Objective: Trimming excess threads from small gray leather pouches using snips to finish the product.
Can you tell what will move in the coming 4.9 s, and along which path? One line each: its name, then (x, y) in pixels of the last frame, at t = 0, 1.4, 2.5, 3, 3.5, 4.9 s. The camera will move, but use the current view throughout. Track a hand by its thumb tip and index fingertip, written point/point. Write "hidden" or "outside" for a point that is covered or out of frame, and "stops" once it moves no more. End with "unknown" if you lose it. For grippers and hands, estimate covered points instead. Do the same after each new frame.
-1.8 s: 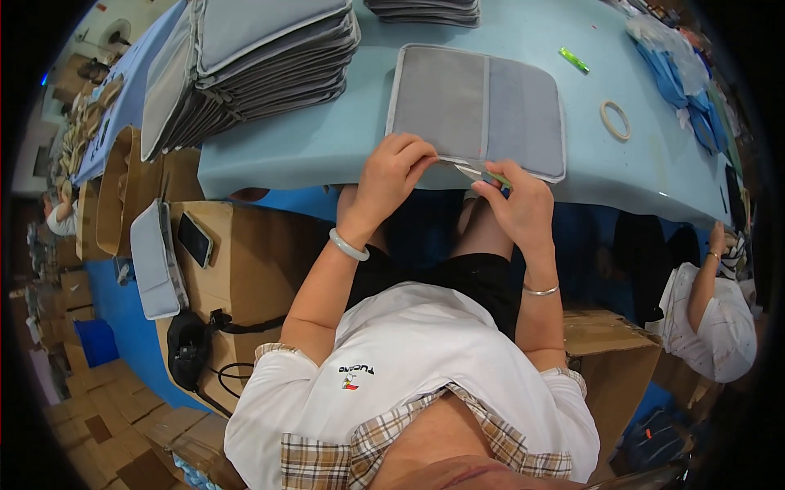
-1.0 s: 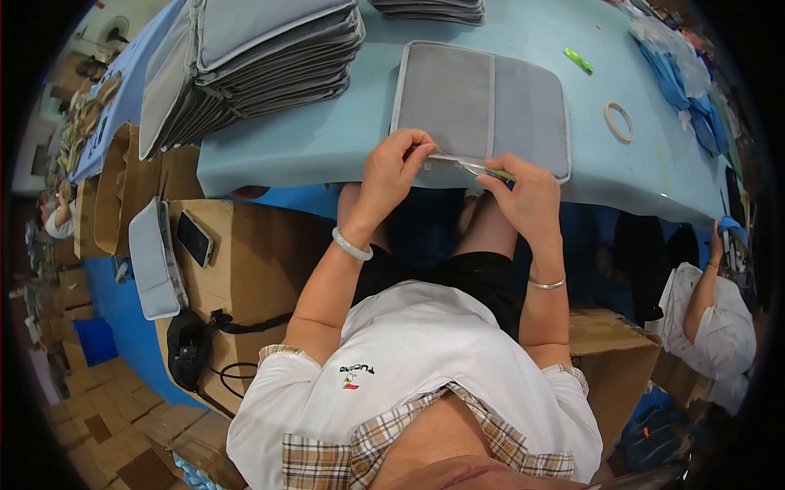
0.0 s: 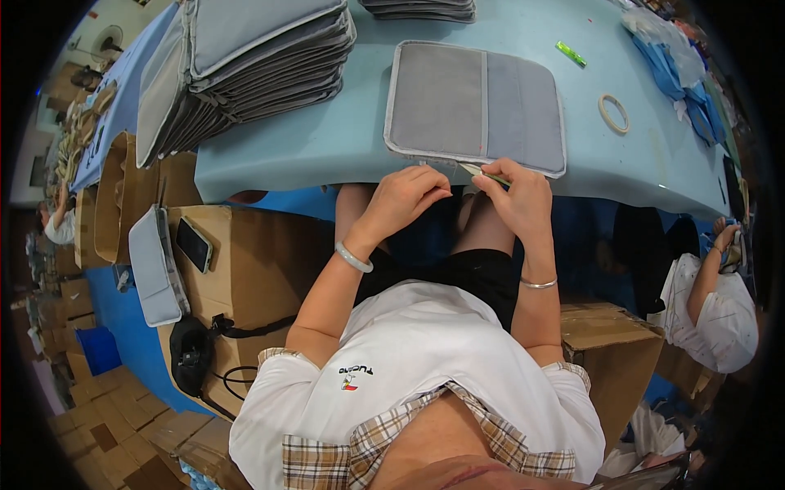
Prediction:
green-handled thread snips: (486, 174) (465, 163) (466, 173) (468, 172) (496, 190) (471, 188)
left hand: (447, 195)/(442, 189) (433, 143)/(430, 141) (431, 168)/(426, 168) (432, 169)/(428, 170) (450, 178)/(439, 174) (450, 179)/(450, 185)
right hand: (477, 175)/(488, 171) (458, 167)/(468, 160) (456, 175)/(468, 170) (457, 171)/(468, 167) (487, 194)/(496, 186) (465, 193)/(479, 184)

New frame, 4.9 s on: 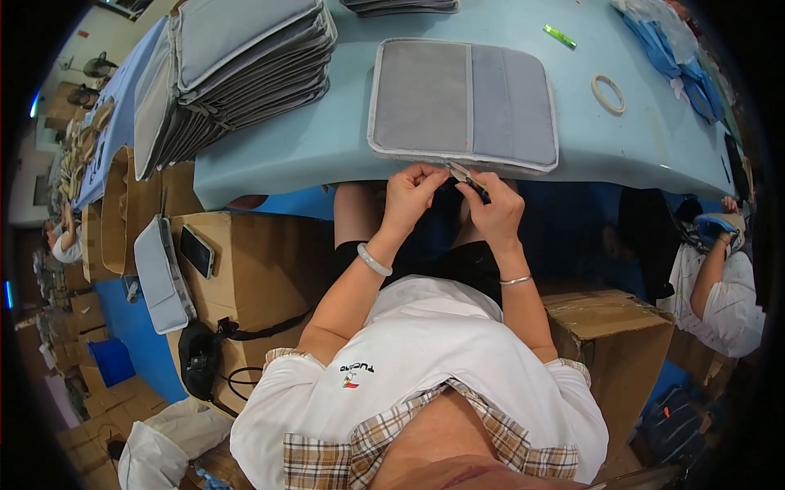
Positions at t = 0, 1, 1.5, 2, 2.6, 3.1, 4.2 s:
left hand: (444, 171)/(445, 176) (443, 175)/(442, 181) (442, 174)/(441, 182) (435, 176)/(435, 182) (424, 156)/(434, 169) (441, 167)/(441, 173) (408, 171)/(405, 174)

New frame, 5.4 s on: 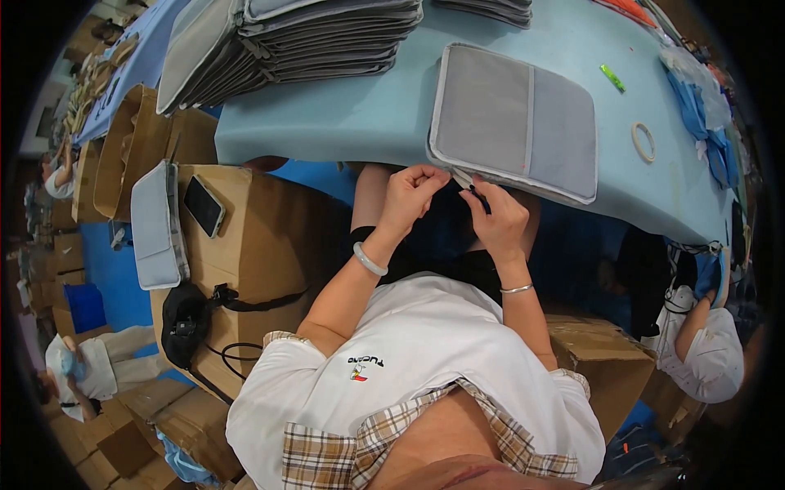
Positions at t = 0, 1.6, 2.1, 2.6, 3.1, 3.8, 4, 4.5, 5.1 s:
green-handled thread snips: (469, 185) hidden (467, 184) (470, 188) (457, 201) (467, 188) (465, 187) (486, 212) (553, 230)
left hand: (444, 175)/(446, 178) (437, 177)/(441, 180) (438, 178)/(443, 183) (428, 160)/(435, 165) (430, 161)/(437, 168) (442, 171)/(443, 170) (443, 171)/(444, 171) (448, 203)/(439, 199) (479, 162)/(509, 140)

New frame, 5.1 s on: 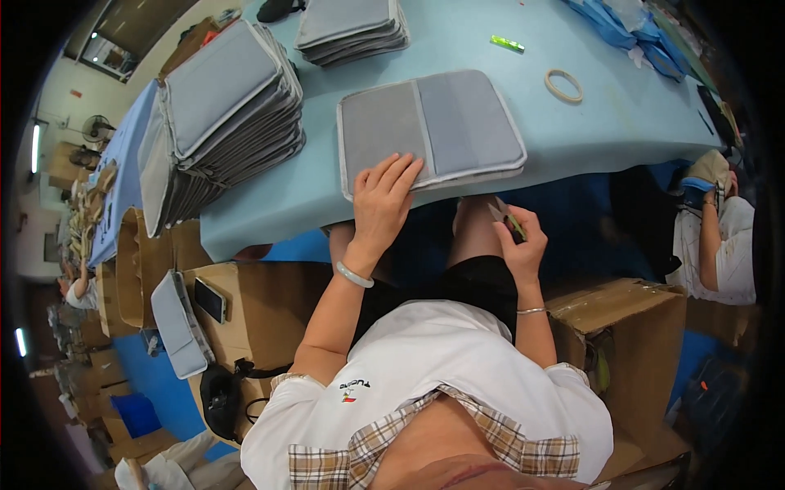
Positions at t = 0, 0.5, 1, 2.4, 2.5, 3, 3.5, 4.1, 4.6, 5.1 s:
green-handled thread snips: (508, 219) (547, 207) (535, 203) (454, 187) (454, 188) (455, 188) (460, 190) (511, 169) (517, 122) (473, 103)
gray two-panel pouch: (429, 130) (408, 113) (422, 136) (410, 124) (410, 124) (409, 124) (408, 124) (410, 126) (401, 99) (402, 101)
left hand: (407, 190)/(418, 161) (376, 144)/(392, 137) (421, 202)/(420, 212) (419, 177)/(423, 171) (420, 177)/(423, 171) (418, 186)/(418, 181) (399, 174)/(400, 168) (416, 196)/(420, 180) (388, 147)/(396, 111) (388, 148)/(402, 114)
right hand: (497, 222)/(509, 208) (536, 206)/(548, 196) (522, 202)/(534, 191) (452, 194)/(465, 184) (451, 194)/(464, 184) (452, 195)/(464, 187) (452, 195)/(465, 184) (493, 163)/(506, 162) (500, 118)/(498, 118) (462, 103)/(461, 107)

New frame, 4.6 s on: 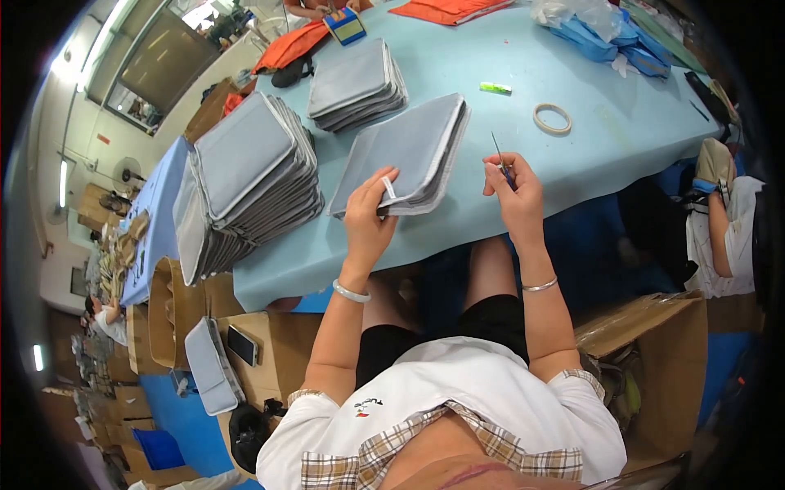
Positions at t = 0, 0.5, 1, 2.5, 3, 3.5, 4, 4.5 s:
green-handled thread snips: (504, 165) (463, 155) (526, 153) (591, 208) (587, 206) (585, 135) (315, 104) (403, 115)
gray two-panel pouch: (402, 159) (403, 162) (430, 198) (443, 190) (443, 190) (349, 111) (215, 173) (222, 168)
left hand: (395, 204)/(397, 172) (395, 205)/(402, 173) (405, 232)/(433, 215) (370, 277)/(372, 253) (360, 249)/(347, 239) (258, 220)/(226, 208) (184, 254)/(179, 253) (165, 264)/(174, 256)
right hand: (488, 164)/(487, 165) (453, 156)/(454, 159) (512, 165)/(526, 145) (573, 216)/(569, 196) (570, 199)/(570, 191) (560, 139)/(562, 121) (294, 114)/(304, 109) (382, 94)/(378, 84)

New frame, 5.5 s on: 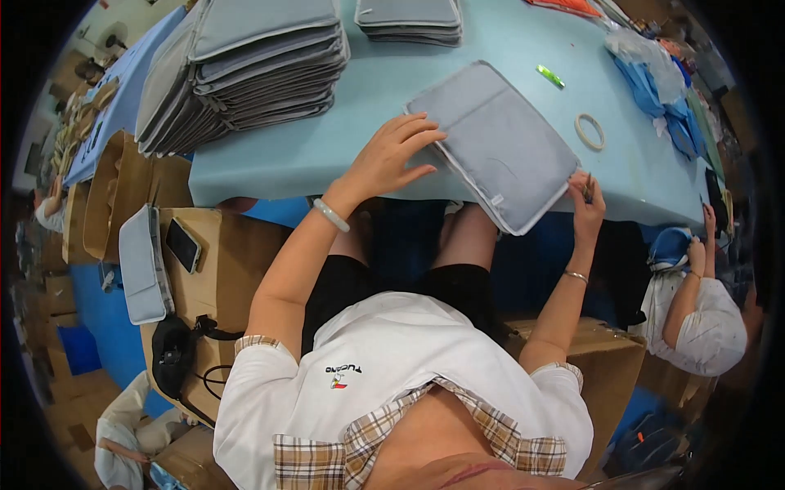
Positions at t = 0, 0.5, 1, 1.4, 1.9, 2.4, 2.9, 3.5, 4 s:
green-handled thread snips: (589, 189) (550, 130) (524, 211) (477, 202) (474, 199) (512, 228) (511, 229) (515, 231) (508, 225)
gray pouch with light trim: (493, 145) (453, 137) stops
left hand: (430, 163)/(441, 136) (415, 178)/(420, 165) (458, 182)/(456, 178) (450, 176)/(447, 174) (452, 178)/(448, 176) (422, 230)/(427, 221) (457, 186)/(454, 183) (401, 234)/(407, 227) (468, 187)/(469, 178)
right hand: (571, 184)/(573, 180) (542, 131)/(545, 122) (517, 209)/(521, 191) (471, 207)/(486, 200) (465, 202)/(479, 201) (503, 231)/(514, 224) (503, 230)/(513, 224) (510, 234)/(519, 227) (501, 226)/(511, 220)

